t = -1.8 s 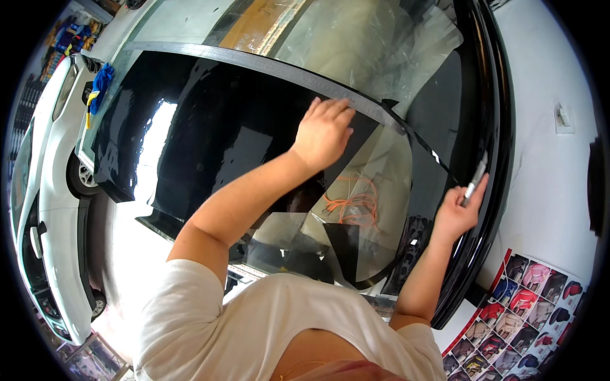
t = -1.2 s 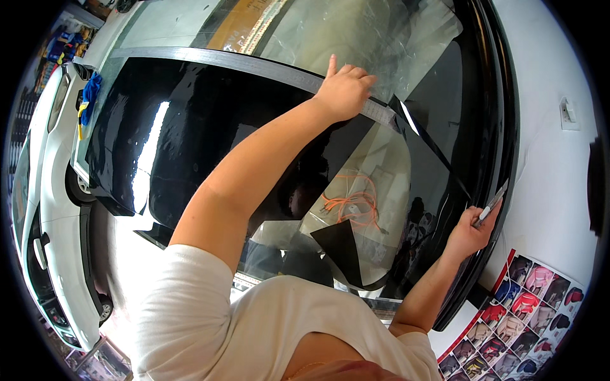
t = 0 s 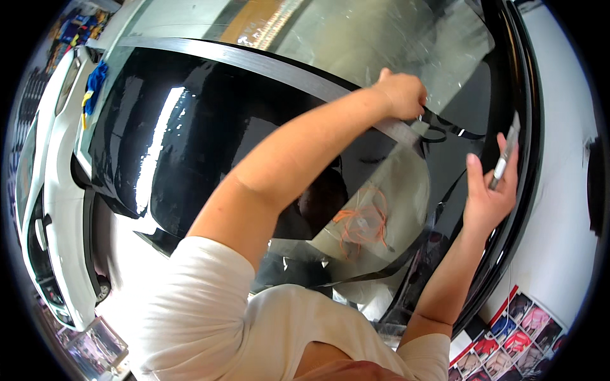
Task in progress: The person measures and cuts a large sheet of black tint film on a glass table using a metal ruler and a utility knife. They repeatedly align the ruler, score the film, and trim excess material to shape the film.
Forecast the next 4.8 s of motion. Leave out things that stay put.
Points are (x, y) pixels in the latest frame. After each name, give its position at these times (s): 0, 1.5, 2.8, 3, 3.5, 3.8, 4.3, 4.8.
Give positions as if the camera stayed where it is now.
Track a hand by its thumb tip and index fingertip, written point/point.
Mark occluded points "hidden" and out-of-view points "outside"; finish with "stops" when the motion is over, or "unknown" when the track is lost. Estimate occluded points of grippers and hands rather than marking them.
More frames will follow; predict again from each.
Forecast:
silver utility knife: (505, 154) (419, 79) (457, 97) (458, 92) (436, 139) (430, 137) (437, 141) (431, 131)
long metal ruler: (276, 70) (276, 70) (285, 70) (282, 69) (283, 68) (281, 64) (283, 64) (301, 77)
long black tint film strip: (448, 198) (403, 192) (423, 197) (423, 195) (420, 197) (423, 203) (424, 206) (409, 204)
left hand: (419, 114)/(416, 108) (388, 147)/(405, 117) (258, 58)/(244, 49) (252, 58)/(236, 50) (220, 51)/(215, 53) (223, 49)/(216, 48) (224, 48)/(214, 42) (216, 45)/(201, 42)
right hand: (476, 156)/(506, 135) (415, 102)/(416, 71) (447, 98)/(451, 90) (449, 98)/(456, 91) (423, 148)/(433, 126) (423, 148)/(430, 130) (427, 149)/(436, 130) (420, 144)/(431, 127)

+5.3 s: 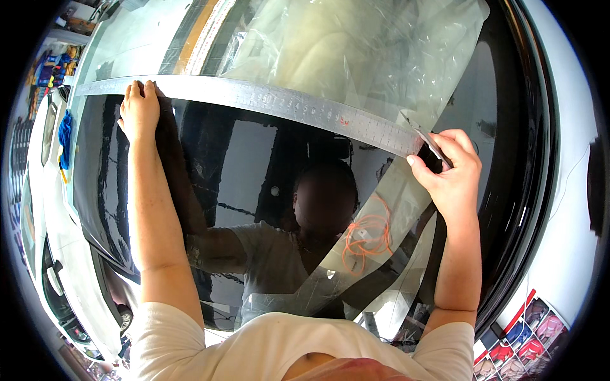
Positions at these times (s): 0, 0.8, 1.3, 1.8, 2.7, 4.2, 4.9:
silver utility knife: (430, 144) (445, 156) (445, 155) (446, 156) (441, 157) (423, 156) (430, 155)
long metal ruler: (257, 98) (225, 92) (224, 90) (224, 89) (226, 94) (242, 109) (245, 108)
long black tint film strip: (405, 250) (426, 235) (429, 233) (429, 234) (418, 243) (402, 259) (406, 263)
left hand: (148, 82)/(133, 81) (160, 85)/(144, 84) (162, 84)/(145, 82) (161, 84)/(145, 81) (155, 86)/(139, 83) (167, 92)/(132, 87) (169, 89)/(133, 83)
right hand: (417, 159)/(427, 136) (439, 171)/(445, 145) (440, 169)/(446, 145) (441, 168)/(446, 144) (434, 167)/(441, 142) (415, 166)/(424, 143) (418, 166)/(428, 143)

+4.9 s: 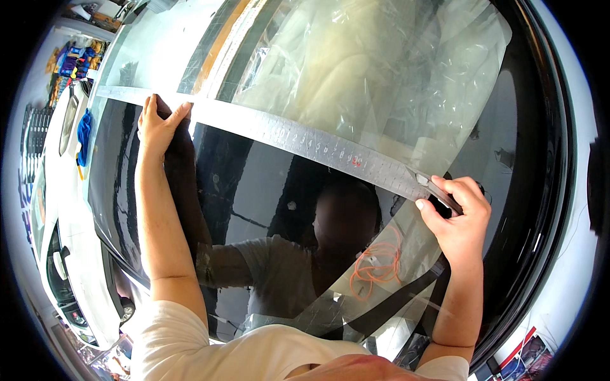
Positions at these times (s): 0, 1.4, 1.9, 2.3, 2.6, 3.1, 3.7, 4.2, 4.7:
silver utility knife: (438, 192) (447, 194) (469, 194) (320, 363) (360, 346) (427, 267) (386, 265) (214, 128) (173, 101)
long metal ruler: (262, 128) (251, 106) (256, 104) (242, 90) stops
long black tint film strip: (410, 291) (412, 266) (397, 269) (368, 291) (291, 307) (228, 317) (228, 317) hidden hidden
left hand: (187, 105)/(153, 95) (210, 113)/(187, 103) (242, 143)/(221, 126) (328, 355)/(342, 339) (197, 374)/(200, 371) (187, 353)/(189, 355) (163, 341)/(161, 340) (205, 153)/(159, 133) (227, 147)/(180, 120)
right hand: (425, 203)/(438, 180) (446, 200)/(452, 182) (472, 219)/(458, 205) outside/(312, 359) (364, 361)/(341, 347) (408, 283)/(407, 273) (377, 290)/(381, 267) (227, 144)/(209, 113) (184, 100)/(172, 93)

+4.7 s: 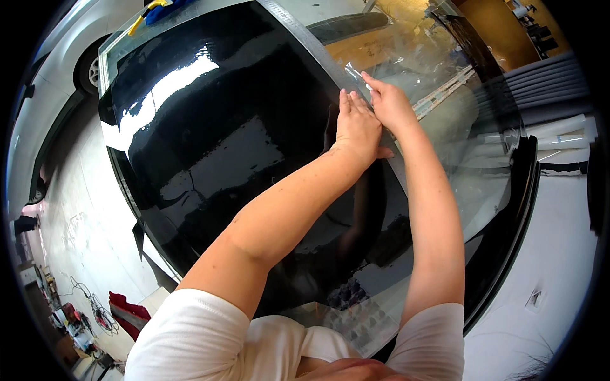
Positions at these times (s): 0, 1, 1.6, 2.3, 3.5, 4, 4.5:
silver utility knife: (359, 78) (391, 121) (427, 174) (435, 193) (452, 234) (455, 235) (484, 242)
left hand: (386, 152)/(365, 100) (386, 147)/(363, 99) (389, 136)/(368, 93) (414, 161)/(407, 157) (423, 183)/(418, 165) (421, 184)/(413, 168) (433, 185)/(431, 184)
right hand: (372, 90)/(364, 72) (410, 139)/(393, 117) (444, 199)/(433, 177) (451, 216)/(441, 195) (464, 256)/(457, 236) (465, 255)/(461, 235) (474, 255)/(488, 242)

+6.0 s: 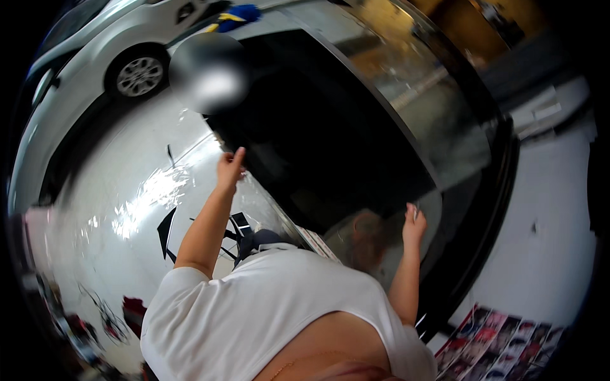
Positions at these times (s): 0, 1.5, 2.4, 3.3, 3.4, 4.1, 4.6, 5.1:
silver utility knife: (417, 212) (448, 185) (446, 179) (446, 187) (445, 188) (413, 223) (402, 213) (407, 205)
large black tint film sheet: (310, 133) (310, 133) (310, 133) (310, 133) (310, 133) (346, 131) (370, 134) (409, 140)
left hand: (242, 148)/(238, 157) (435, 166)/(446, 153) (442, 173)/(447, 158) (445, 169)/(448, 157) (445, 167)/(448, 156) (403, 198)/(419, 189) (404, 201)/(423, 183) (406, 199)/(425, 180)
right hand: (411, 206)/(408, 206) (443, 195)/(450, 184) (440, 194)/(447, 182) (437, 203)/(446, 190) (437, 204)/(446, 191) (401, 236)/(415, 225) (387, 218)/(405, 215) (386, 203)/(406, 208)

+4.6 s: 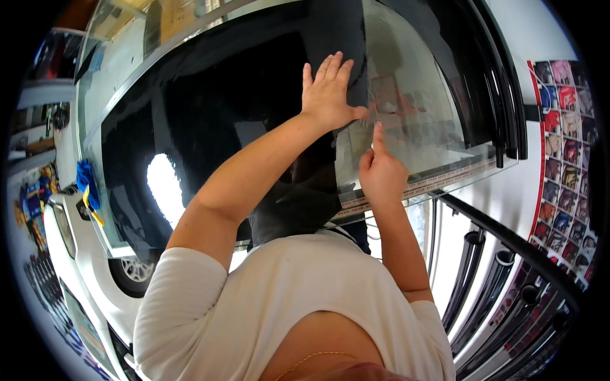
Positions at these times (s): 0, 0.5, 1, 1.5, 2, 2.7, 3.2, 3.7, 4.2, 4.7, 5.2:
silver utility knife: (376, 129) (368, 118) (366, 113) (362, 111) (356, 114) (433, 175) (432, 107) (380, 114) (241, 217) (162, 210) (195, 225)
large black tint film sheet: (238, 119) (255, 88) (255, 88) (255, 88) (255, 88) (250, 143) (258, 141) (262, 134) (243, 149) stops
right hand: (368, 158)/(381, 125) (345, 155)/(371, 124) (340, 150)/(367, 119) (336, 149)/(362, 118) (331, 152)/(356, 120) (426, 185)/(438, 159) (438, 127)/(437, 110) (397, 130)/(389, 120) (261, 220)/(239, 211) (177, 215)/(167, 203) (217, 240)/(195, 226)

